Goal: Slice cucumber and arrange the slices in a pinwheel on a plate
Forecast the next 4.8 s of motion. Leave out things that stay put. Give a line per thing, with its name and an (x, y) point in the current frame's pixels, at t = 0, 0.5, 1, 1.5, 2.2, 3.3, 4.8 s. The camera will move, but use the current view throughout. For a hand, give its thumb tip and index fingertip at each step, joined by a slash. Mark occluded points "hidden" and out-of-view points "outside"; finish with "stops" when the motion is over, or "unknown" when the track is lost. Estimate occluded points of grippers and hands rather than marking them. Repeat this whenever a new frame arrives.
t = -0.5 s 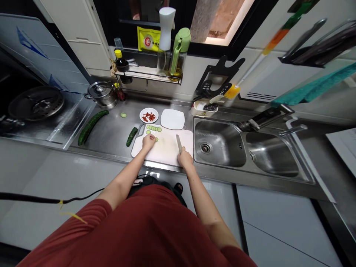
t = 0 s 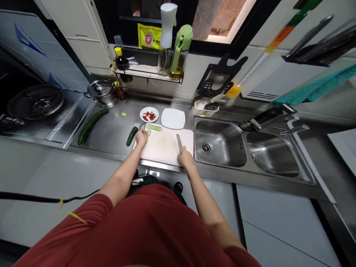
kitchen knife: (180, 145) (180, 145) (180, 145) (180, 144) (180, 144) (180, 145) (168, 152)
cucumber slice: (160, 129) (160, 129) (160, 129) (160, 129) (160, 138) hidden (160, 142)
left hand: (146, 133)/(146, 133) (147, 132)/(148, 131) (160, 131)/(160, 127) (159, 129)/(160, 128) (160, 141)/(161, 142) (162, 144)/(166, 145) (157, 140)/(157, 138)
right hand: (182, 154)/(182, 150) (182, 154)/(182, 150) (182, 154)/(182, 150) (182, 154)/(182, 151) (182, 154)/(182, 151) (182, 154)/(182, 151) (174, 161)/(173, 157)

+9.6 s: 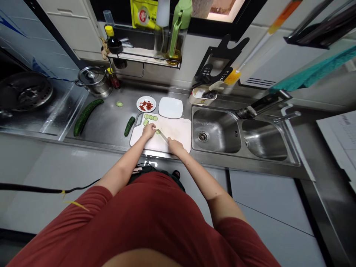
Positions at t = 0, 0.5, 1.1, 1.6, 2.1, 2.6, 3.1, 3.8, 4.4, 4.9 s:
kitchen knife: (165, 138) (168, 143) (179, 134) (178, 134) (178, 133) (178, 133) (178, 134) (180, 136) (178, 135) (166, 138)
cucumber slice: (158, 131) (158, 131) (159, 131) (158, 132) (146, 126) (146, 125) hidden hidden (144, 125) (144, 125)
cucumber slice: (155, 118) (155, 118) (155, 118) (155, 118) (155, 118) (155, 118) (155, 119) (156, 123) (157, 127) (157, 128)
left hand: (156, 130)/(155, 128) (156, 130)/(155, 128) (158, 133)/(157, 130) (158, 132)/(157, 131) (144, 126)/(144, 125) (147, 123)/(147, 121) (155, 120)/(156, 117) (154, 124)/(155, 121) (153, 127)/(155, 125) (153, 126)/(155, 125)
right hand: (171, 145)/(168, 142) (174, 151)/(173, 148) (181, 143)/(182, 140) (180, 143)/(180, 139) (180, 143)/(180, 139) (180, 143)/(180, 139) (180, 144)/(180, 140) (181, 146)/(184, 139) (181, 143)/(184, 144) (171, 147)/(174, 148)

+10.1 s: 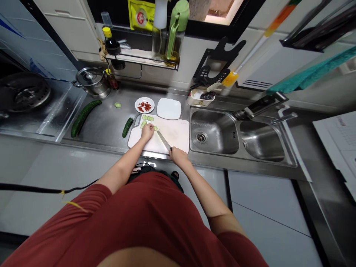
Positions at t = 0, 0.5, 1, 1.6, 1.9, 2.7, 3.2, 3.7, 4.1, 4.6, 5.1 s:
kitchen knife: (165, 142) (167, 143) (176, 136) (176, 136) (176, 136) (176, 135) (176, 136) (176, 135) (176, 135) (172, 137) (165, 141)
cucumber slice: (155, 128) (155, 128) (155, 128) (152, 132) (144, 129) (143, 129) hidden hidden hidden hidden hidden
cucumber slice: (152, 119) (152, 119) (152, 119) (152, 119) (152, 119) (152, 119) (152, 119) (153, 119) (156, 127) (157, 130) (157, 131)
left hand: (152, 128)/(154, 127) (154, 129)/(154, 126) (154, 129)/(155, 127) (151, 133)/(151, 132) (142, 130)/(142, 129) (141, 129)/(142, 128) (151, 120)/(153, 116) (151, 118)/(153, 117) (154, 127)/(155, 125) stops
right hand: (170, 151)/(173, 151) (172, 153)/(175, 153) (178, 146)/(181, 148) (178, 146)/(181, 148) (179, 146)/(181, 148) (178, 146)/(181, 148) (179, 146)/(181, 148) (179, 146)/(182, 148) (179, 146)/(181, 148) (176, 147)/(179, 148) (170, 151)/(173, 151)

